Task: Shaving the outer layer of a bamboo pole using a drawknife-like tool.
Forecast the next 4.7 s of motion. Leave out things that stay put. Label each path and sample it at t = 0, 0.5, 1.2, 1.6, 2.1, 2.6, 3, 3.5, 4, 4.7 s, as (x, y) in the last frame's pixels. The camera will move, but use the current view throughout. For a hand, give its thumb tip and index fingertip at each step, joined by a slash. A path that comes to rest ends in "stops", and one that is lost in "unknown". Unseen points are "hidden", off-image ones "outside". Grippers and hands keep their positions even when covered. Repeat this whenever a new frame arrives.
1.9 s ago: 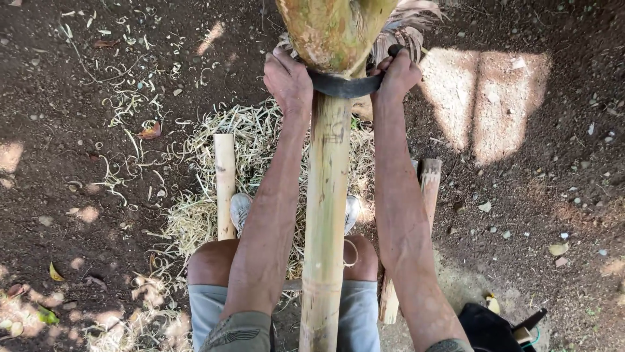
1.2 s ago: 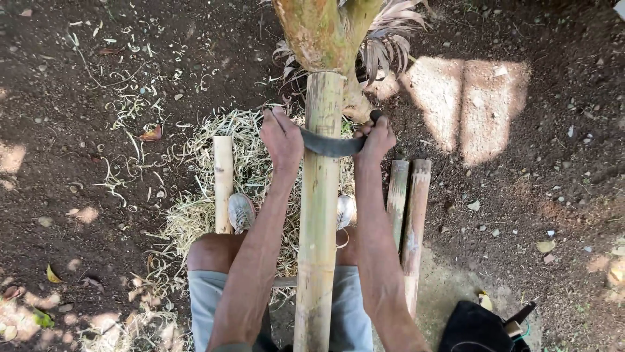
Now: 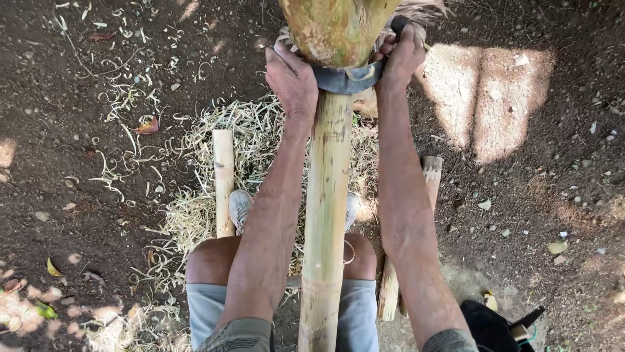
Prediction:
curved dark knife: (346, 80) (340, 134) (349, 94) (344, 107) (345, 88) (345, 110) (342, 74) (334, 180) (374, 224) (365, 214)
long pale bamboo pole: (326, 209) (326, 209) (326, 209) (326, 209) (326, 209) (326, 209) (326, 209) (326, 209) (329, 230) (336, 228)
left hand: (279, 41)/(289, 58) (275, 100)/(288, 115) (281, 59)/(296, 72) (278, 83)/(293, 98) (281, 65)/(294, 78) (283, 91)/(297, 100) (274, 44)/(290, 59) (272, 158)/(284, 168) (347, 302)/(315, 262) (333, 293)/(326, 262)
right hand: (409, 32)/(397, 31) (400, 91)/(390, 89) (413, 47)/(404, 47) (408, 56)/(405, 54) (413, 37)/(407, 37) (412, 52)/(410, 50) (414, 25)/(407, 27) (391, 130)/(388, 128) (410, 221)/(406, 217) (424, 206)/(416, 200)

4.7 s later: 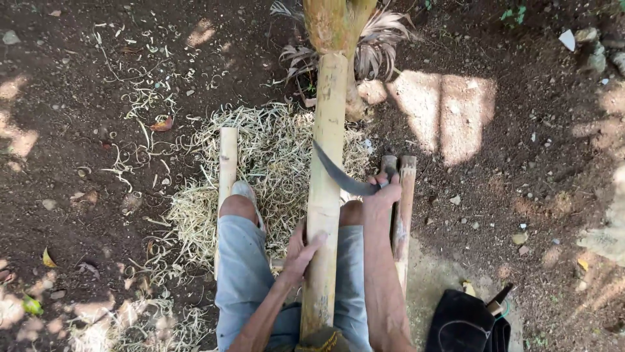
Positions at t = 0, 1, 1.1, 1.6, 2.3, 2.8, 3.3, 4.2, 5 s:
curved dark knife: (350, 184) (337, 89) (337, 86) (335, 61) (331, 68) (332, 90) (334, 61) (329, 96) (331, 51)
long pale bamboo pole: (324, 191) (319, 151) stops
left hand: (323, 234)/(316, 214) (290, 64)/(300, 76) (289, 59)/(300, 75) (288, 37)/(293, 46) (286, 43)/(290, 50) (283, 71)/(291, 77) (286, 32)/(289, 42) (279, 69)/(291, 79) (281, 22)/(292, 39)
right hand: (399, 173)/(392, 167) (388, 59)/(383, 62) (388, 53)/(383, 57) (387, 25)/(380, 29) (386, 33)/(381, 35) (383, 50)/(383, 51) (387, 17)/(386, 22) (377, 66)/(373, 69) (381, 21)/(375, 27)

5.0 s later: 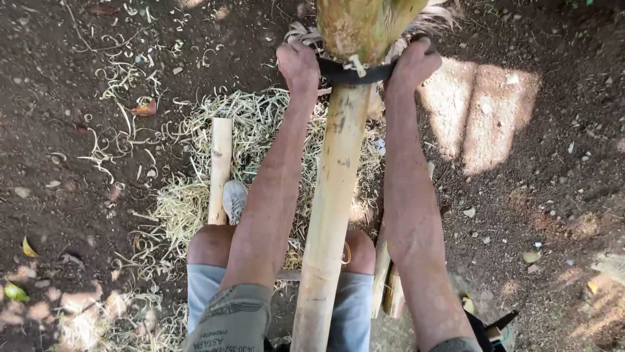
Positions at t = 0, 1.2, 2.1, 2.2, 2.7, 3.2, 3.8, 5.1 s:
curved dark knife: (355, 75) (340, 145) (349, 88) (349, 82) (344, 99) (339, 143) (340, 99) (331, 140)
left hand: (294, 37)/(306, 58) (282, 110)/(293, 127) (291, 43)/(301, 63) (291, 39)/(302, 62) (285, 58)/(298, 72) (286, 104)/(293, 117) (283, 55)/(292, 72) (278, 98)/(286, 112)
right hand: (425, 41)/(415, 45) (399, 112)/(392, 116) (415, 56)/(410, 62) (411, 52)/(405, 55) (398, 73)/(392, 77) (395, 115)/(387, 114) (396, 68)/(386, 71) (382, 111)/(375, 109)

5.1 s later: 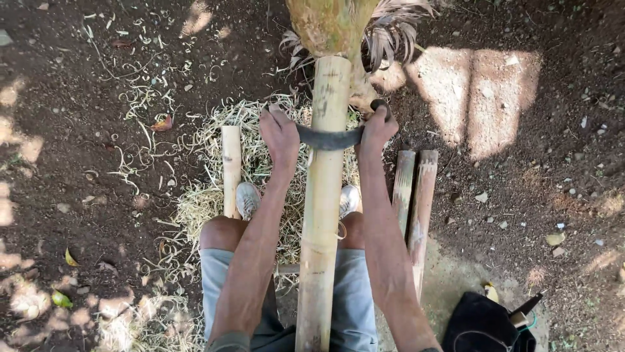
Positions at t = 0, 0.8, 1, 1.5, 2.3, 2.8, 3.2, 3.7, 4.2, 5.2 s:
curved dark knife: (332, 141) (335, 85) (335, 67) (334, 98) (327, 101) (334, 63) (333, 45) (330, 118) (335, 80) (342, 86)
left hand: (274, 105)/(283, 118) (273, 44)/(285, 58) (271, 23)/(281, 40) (277, 64)/(290, 74) (271, 59)/(281, 77) (279, 12)/(286, 31) (278, 2)/(289, 23) (284, 77)/(294, 88) (285, 31)/(292, 49) (289, 48)/(299, 63)
right hand: (382, 106)/(375, 104) (388, 50)/(379, 50) (386, 36)/(381, 35) (381, 69)/(375, 69) (377, 69)/(368, 67) (384, 36)/(377, 33) (381, 19)/(373, 20) (375, 92)/(369, 89) (382, 53)/(375, 51) (387, 53)/(381, 53)

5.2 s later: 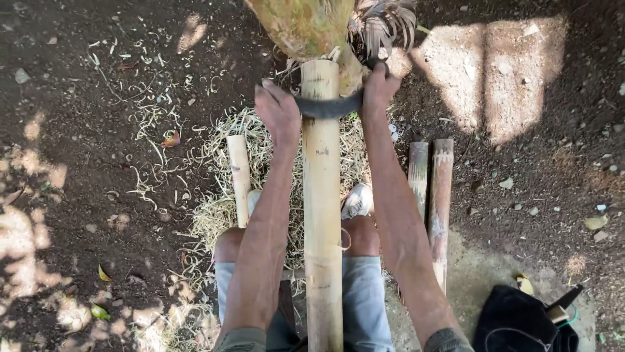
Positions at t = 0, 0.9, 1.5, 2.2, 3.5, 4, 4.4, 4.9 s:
curved dark knife: (330, 108) (323, 229) (328, 191) (326, 115) (335, 129) (334, 94) (332, 59) (332, 157)
long pale bamboo pole: (322, 205) (331, 238) (342, 217) stops
left hand: (266, 79)/(280, 92) (328, 323)/(317, 284) (267, 188)/(279, 193) (263, 102)/(280, 110) (274, 115)/(289, 124) (268, 79)/(283, 88) (273, 56)/(282, 63) (270, 139)/(282, 145)
right hand: (376, 65)/(370, 65) (380, 182)/(384, 178) (391, 139)/(392, 138) (384, 60)/(393, 66) (394, 72)/(402, 71) (399, 36)/(404, 41) outside/(400, 5) (392, 102)/(394, 98)

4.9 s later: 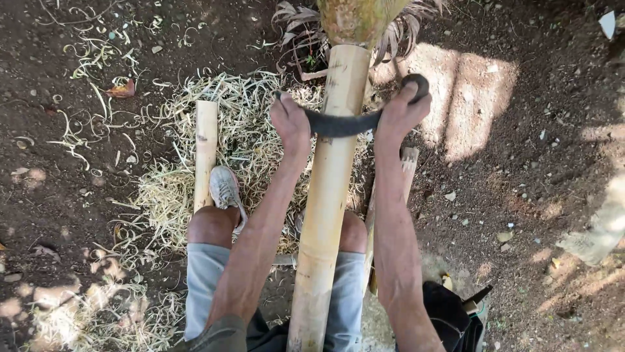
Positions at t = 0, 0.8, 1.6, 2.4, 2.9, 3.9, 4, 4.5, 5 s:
curved dark knife: (345, 125) (363, 72) (353, 112) (348, 65) (344, 136) (360, 41) (358, 37) (347, 68) (340, 115)
left hand: (286, 95)/(297, 103) (300, 37)/(311, 53) (291, 82)/(302, 93) (286, 27)/(298, 40) (289, 101)/(299, 114) (299, 2)/(311, 22) outside/(310, 16) (293, 26)/(302, 40) (287, 78)/(297, 92)
right hand: (414, 84)/(411, 83) (435, 28)/(430, 31) (420, 70)/(420, 67) (413, 31)/(411, 37) (403, 102)/(403, 100) (424, 11)/(416, 13) (423, 8)/(416, 12) (406, 38)/(396, 42) (394, 86)/(390, 86)

